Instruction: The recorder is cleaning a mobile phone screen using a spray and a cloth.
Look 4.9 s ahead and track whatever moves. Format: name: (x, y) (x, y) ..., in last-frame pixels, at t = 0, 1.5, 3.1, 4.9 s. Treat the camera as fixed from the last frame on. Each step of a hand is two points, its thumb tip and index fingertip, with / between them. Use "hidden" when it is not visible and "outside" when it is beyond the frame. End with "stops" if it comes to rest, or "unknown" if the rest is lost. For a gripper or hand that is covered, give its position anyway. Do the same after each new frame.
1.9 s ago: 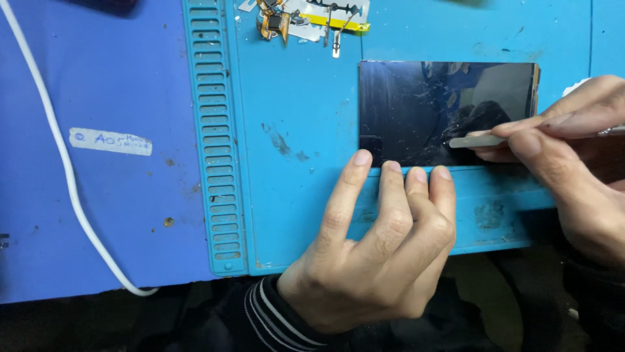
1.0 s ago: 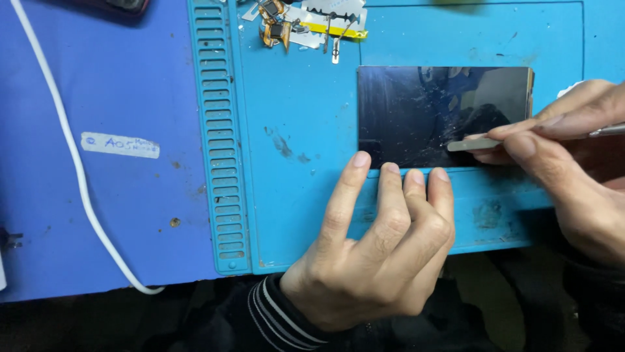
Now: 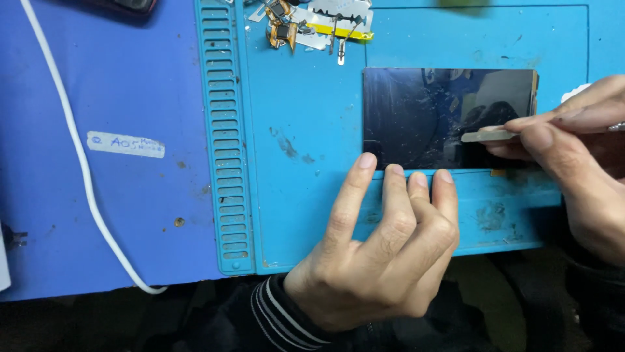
metal scraper tool: (571, 130) (566, 132) outside outside
left hand: (428, 182)/(443, 173) (430, 185)/(445, 173) (521, 312)/(471, 232) (534, 328)/(568, 324)
right hand: (532, 122)/(526, 129) (526, 130)/(511, 128) unknown

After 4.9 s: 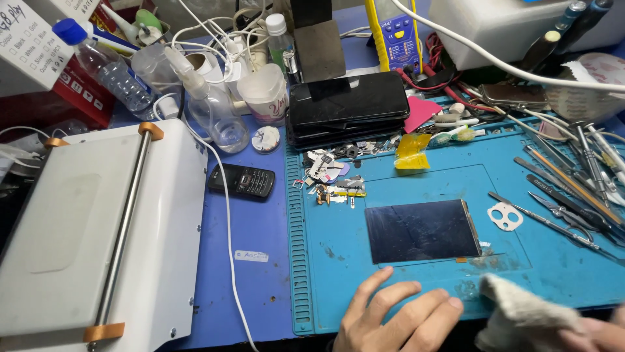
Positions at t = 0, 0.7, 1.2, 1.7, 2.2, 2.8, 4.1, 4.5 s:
white cleaning cloth: (522, 315) (422, 324) (442, 341) (452, 317) (483, 330) outside (476, 273) (455, 257)
left hand: (460, 321)/(456, 301) (446, 343)/outside (440, 344)/(427, 344) (440, 326)/(438, 314) (452, 345)/(463, 339) outside (417, 292)/(417, 268) (418, 292)/(418, 267)
right hand: (552, 335)/(555, 327) (486, 351)/outside (476, 347)/(453, 318) (463, 332)/(450, 297) (505, 345)/(482, 309) outside/(531, 349) (502, 292)/(468, 277) (487, 278)/(456, 267)

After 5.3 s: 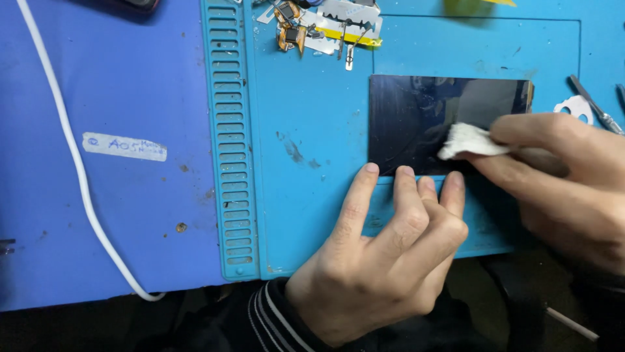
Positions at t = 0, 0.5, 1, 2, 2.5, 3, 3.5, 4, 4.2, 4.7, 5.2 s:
white cleaning cloth: (472, 143) (484, 143) (481, 143) (481, 155) (476, 155) (469, 158) (464, 162) (456, 176) (437, 166) (452, 139) (456, 135)
left hand: (433, 203)/(452, 174) (427, 194)/(456, 174) (428, 192)/(457, 175) (430, 197)/(462, 179) (426, 197)/(460, 182) (426, 201)/(459, 185) (430, 199)/(459, 187) (429, 206)/(454, 191) (438, 213)/(452, 197) stops
right hand: (517, 185)/(477, 160) (533, 180)/(481, 159) (516, 179)/(470, 155) (499, 187)/(481, 155) (499, 180)/(478, 165) (503, 188)/(468, 166) (509, 197)/(461, 165) (501, 203)/(463, 180) (484, 201)/(457, 176) (505, 189)/(467, 160) (510, 186)/(465, 158)

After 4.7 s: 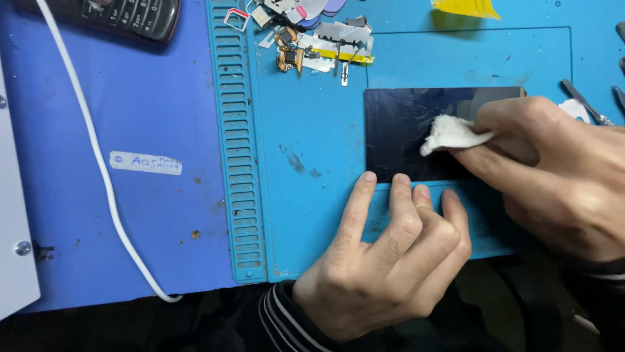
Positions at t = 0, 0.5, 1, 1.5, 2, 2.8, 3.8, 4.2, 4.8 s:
white cleaning cloth: (454, 134) (457, 130) (473, 138) (488, 146) (506, 155) (504, 157) (485, 143) (508, 154) (512, 137)
left hand: (438, 208)/(451, 193) (439, 210)/(454, 193) (439, 211)/(454, 192) (444, 220)/(459, 195) (446, 217)/(462, 197) (436, 209)/(460, 201) (438, 213)/(456, 199) (440, 217)/(455, 201) (435, 218)/(452, 201)
right hand: (508, 184)/(469, 155) (513, 180)/(466, 153) (529, 187)/(472, 156) (545, 186)/(485, 154) (517, 179)/(517, 153) (494, 174)/(522, 200) (489, 160)/(509, 156) (495, 168)/(523, 193) (513, 159)/(516, 174)

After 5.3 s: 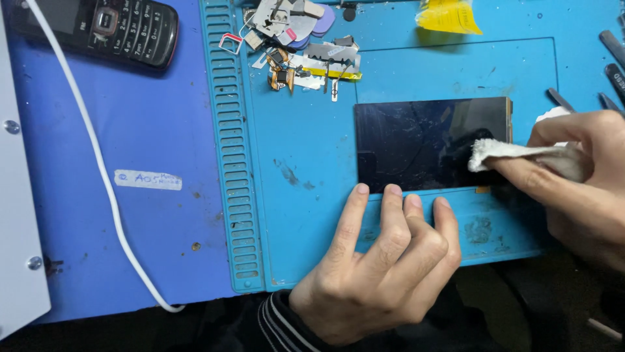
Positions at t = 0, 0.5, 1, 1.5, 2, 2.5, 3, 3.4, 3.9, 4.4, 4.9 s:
white cleaning cloth: (503, 152) (493, 170) (504, 257) (581, 225) (549, 306) (527, 274) outside (531, 155) (501, 156) (497, 159) (491, 157)
left hand: (424, 212)/(441, 198) (429, 214)/(444, 197) (503, 312)/(486, 229) (521, 340)/(478, 322) (485, 283)/(461, 269) (491, 284)/(488, 287) (525, 278)/(556, 239) (453, 232)/(484, 186) (456, 217)/(476, 178) (457, 212)/(478, 179) (461, 210)/(480, 178)
right hand: (493, 168)/(511, 183) (491, 182)/(513, 179) (511, 292)/(503, 263) (483, 273)/(481, 271) outside (515, 288)/(501, 265) outside (575, 174)/(531, 158) (558, 185)/(512, 163) (553, 178)/(500, 164) (537, 167)/(484, 162)

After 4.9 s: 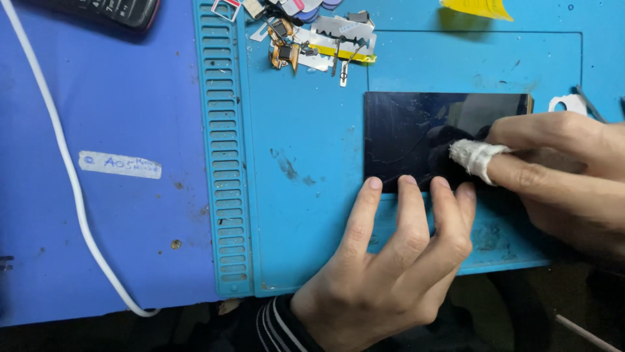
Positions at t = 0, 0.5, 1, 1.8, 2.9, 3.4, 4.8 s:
white cleaning cloth: (477, 157) (481, 156) (483, 156) (489, 163) (480, 170) (481, 169) (468, 153)
left hand: (446, 209)/(467, 177) (446, 208)/(469, 177) (446, 209)/(467, 176) (444, 210)/(464, 173) (441, 209)/(444, 184) stops
right hand: (520, 169)/(469, 161) (508, 165)/(473, 157) (511, 174)/(475, 162) (516, 179)/(478, 163) (504, 183)/(470, 170) (500, 177)/(468, 166) (501, 179)/(465, 163)

